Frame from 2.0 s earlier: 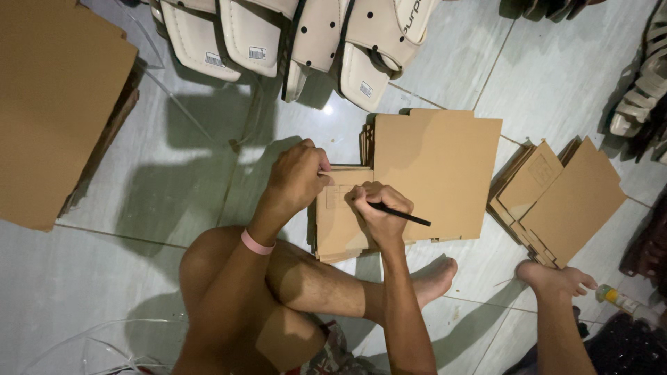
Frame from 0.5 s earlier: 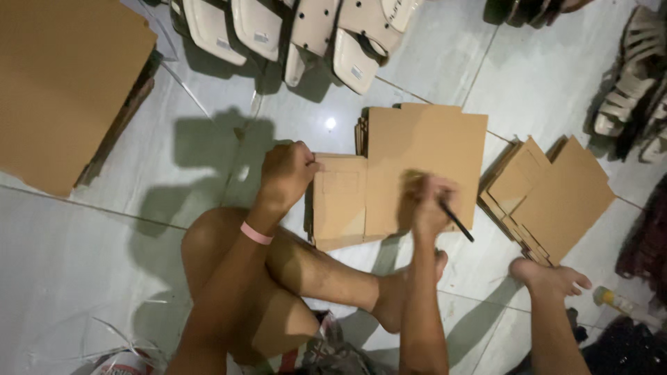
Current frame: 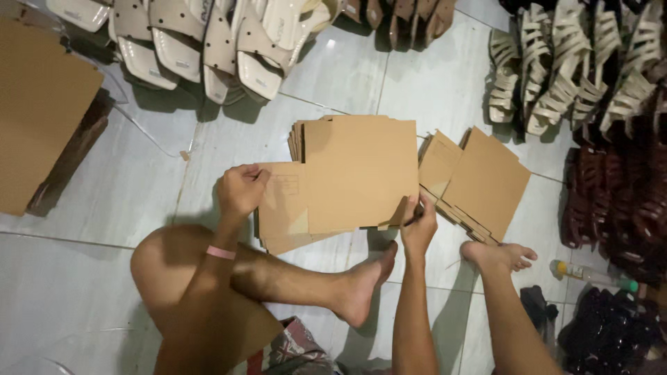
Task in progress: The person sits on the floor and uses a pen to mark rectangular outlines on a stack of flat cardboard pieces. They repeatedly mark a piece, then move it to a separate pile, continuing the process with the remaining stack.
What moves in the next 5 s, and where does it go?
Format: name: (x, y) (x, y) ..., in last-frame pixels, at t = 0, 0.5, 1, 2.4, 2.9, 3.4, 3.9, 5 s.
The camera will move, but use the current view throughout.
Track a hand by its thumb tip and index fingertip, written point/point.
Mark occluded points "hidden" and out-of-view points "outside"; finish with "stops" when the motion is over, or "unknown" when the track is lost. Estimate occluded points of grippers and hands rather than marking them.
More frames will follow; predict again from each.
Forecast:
black pen: (415, 218) (450, 237) (411, 223) (386, 225) (421, 213) (419, 224) (386, 223) (426, 214)
flat cardboard box blank: (346, 179) (362, 160) (363, 169) (387, 107) (349, 157) (357, 155) (355, 146) (358, 165)
left hand: (272, 171)/(261, 169) (338, 216)/(355, 185) (346, 208)/(367, 187) (335, 174)/(355, 129) (317, 201)/(335, 169) (354, 215)/(369, 175) (353, 193)/(375, 170) (345, 236)/(366, 207)
right hand: (413, 198)/(419, 194) (433, 210)/(435, 180) (408, 209)/(424, 199) (397, 208)/(407, 196) (421, 202)/(424, 191) (417, 211)/(419, 196) (394, 209)/(406, 193) (434, 203)/(431, 200)

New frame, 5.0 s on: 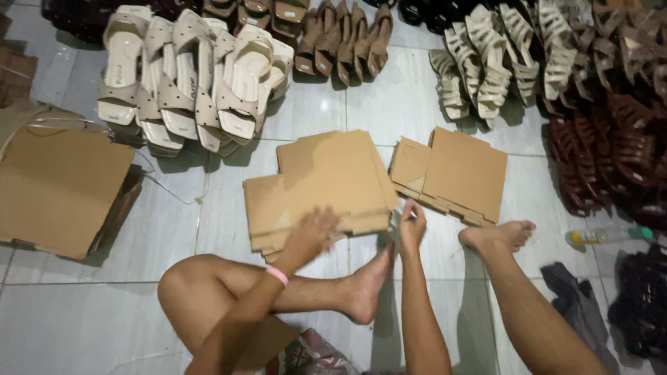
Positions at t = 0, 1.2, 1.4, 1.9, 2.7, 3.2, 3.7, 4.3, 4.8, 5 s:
black pen: (406, 215) (510, 208) (496, 219) (532, 224) (526, 230) (519, 226) (517, 225) (531, 221) (514, 207) (514, 204)
flat cardboard box blank: (325, 182) (457, 158) (451, 174) (476, 182) (481, 191) (482, 190) (479, 190) (521, 179) (460, 168) (460, 168)
small stack of cardboard blanks: (452, 177) (452, 177) (452, 177) (452, 177) (464, 181) (464, 182) (463, 182) (507, 167) (449, 172) (449, 172)
left hand: (331, 246)/(340, 214) (402, 163)/(383, 147) (413, 180)/(398, 164) (443, 183)/(425, 166) (433, 184)/(427, 174) (421, 176)/(417, 173) (416, 178)/(411, 177) (482, 177)/(478, 167) (386, 174)/(375, 157) (297, 185)/(290, 173)
right hand: (408, 202)/(408, 201) (507, 193)/(523, 193) (491, 211)/(512, 206) (516, 211)/(519, 216) (518, 229)/(519, 221) (514, 228)/(515, 225) (513, 230)/(514, 227) (523, 224)/(522, 214) (513, 207)/(524, 205) (517, 193)/(513, 191)

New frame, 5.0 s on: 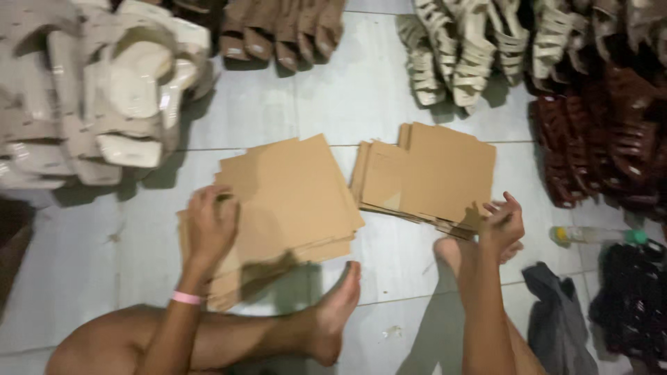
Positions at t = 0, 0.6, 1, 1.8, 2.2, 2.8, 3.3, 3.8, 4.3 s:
black pen: (500, 219) (262, 217) (244, 215) (238, 212) (230, 212) (240, 209) (231, 213) (239, 211) (238, 208)
left hand: (239, 204)/(229, 189) (196, 212)/(188, 203) (203, 216)/(193, 205) (201, 220)/(192, 208) (192, 224)/(191, 194) stops
right hand: (506, 208)/(501, 201) (231, 214)/(237, 210) (215, 205)/(223, 210) (208, 205)/(215, 211) (199, 203)/(209, 207) (208, 205)/(217, 210) (201, 209)/(208, 211) (208, 210)/(216, 215) (206, 207)/(216, 213)

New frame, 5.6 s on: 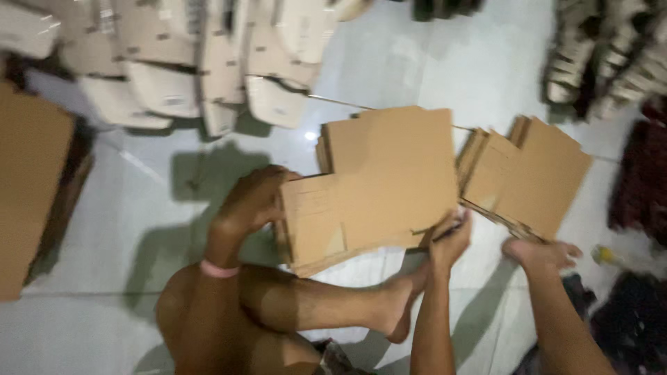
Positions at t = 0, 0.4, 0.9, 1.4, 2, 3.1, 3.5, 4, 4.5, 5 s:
black pen: (448, 231) (525, 286) (480, 272) (504, 284) (559, 261) (380, 214) (377, 210) (377, 208) (377, 208) (375, 217)
flat cardboard box blank: (377, 182) (445, 205) (442, 224) (440, 216) (600, 219) (558, 187) stops
left hand: (284, 210)/(296, 178) (338, 238)/(357, 201) (368, 234)/(359, 193) (342, 276)/(339, 256) (432, 242)/(424, 202) (312, 201)/(311, 175) (314, 198)/(313, 172) (314, 198)/(314, 171) (313, 198)/(313, 169) (312, 197)/(311, 166)
right hand: (456, 207)/(455, 203) (515, 243)/(510, 235) (482, 255)/(483, 242) (515, 268)/(508, 242) (570, 252)/(569, 246) (339, 197)/(349, 203) (333, 190)/(344, 200) (333, 192)/(344, 202) (335, 189)/(346, 198) (329, 200)/(338, 208)

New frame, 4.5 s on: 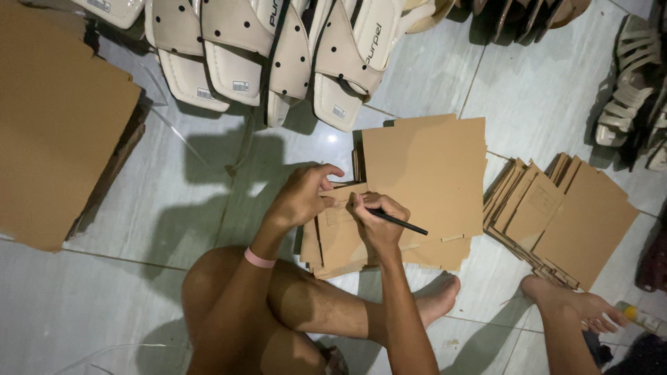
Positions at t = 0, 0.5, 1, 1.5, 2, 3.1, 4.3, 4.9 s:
black pen: (395, 220) (393, 228) (390, 225) (392, 225) (395, 224) (446, 242) (466, 284) (386, 247)
flat cardboard box blank: (413, 186) (413, 186) (413, 186) (413, 186) (413, 186) (403, 188) (577, 213) (577, 213)
left hand: (335, 202)/(339, 175) (335, 201)/(337, 172) (333, 203)/(337, 174) (335, 203)/(338, 173) (336, 203)/(338, 174) (329, 198)/(334, 192) (317, 205)/(306, 192) (321, 218)/(309, 206)
right hand: (357, 197)/(366, 207) (350, 206)/(358, 215) (348, 203)/(357, 213) (350, 204)/(358, 213) (352, 204)/(362, 214) (417, 204)/(418, 207) (472, 262)/(448, 247) (345, 219)/(354, 231)

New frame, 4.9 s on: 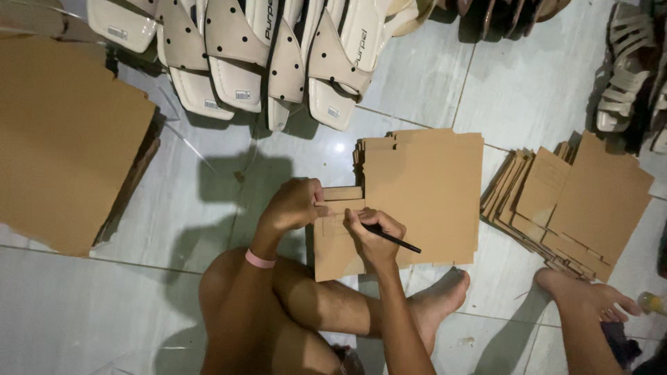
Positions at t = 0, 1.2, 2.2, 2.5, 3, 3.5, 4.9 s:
black pen: (391, 237) (389, 236) (389, 235) (389, 238) (390, 237) (393, 234) (584, 290)
flat cardboard box blank: (409, 206) (409, 206) (409, 206) (409, 206) (409, 206) (409, 206) (610, 216)
left hand: (328, 214)/(316, 204) (330, 216)/(317, 203) (330, 215)/(317, 202) (330, 215)/(318, 203) (330, 214)/(319, 202) (330, 214)/(318, 203) (432, 230)/(434, 200)
right hand: (350, 213)/(359, 224) (351, 211)/(360, 222) (348, 217)/(359, 227) (349, 217)/(357, 226) (352, 216)/(360, 227) (352, 216)/(361, 227) (582, 262)/(588, 259)

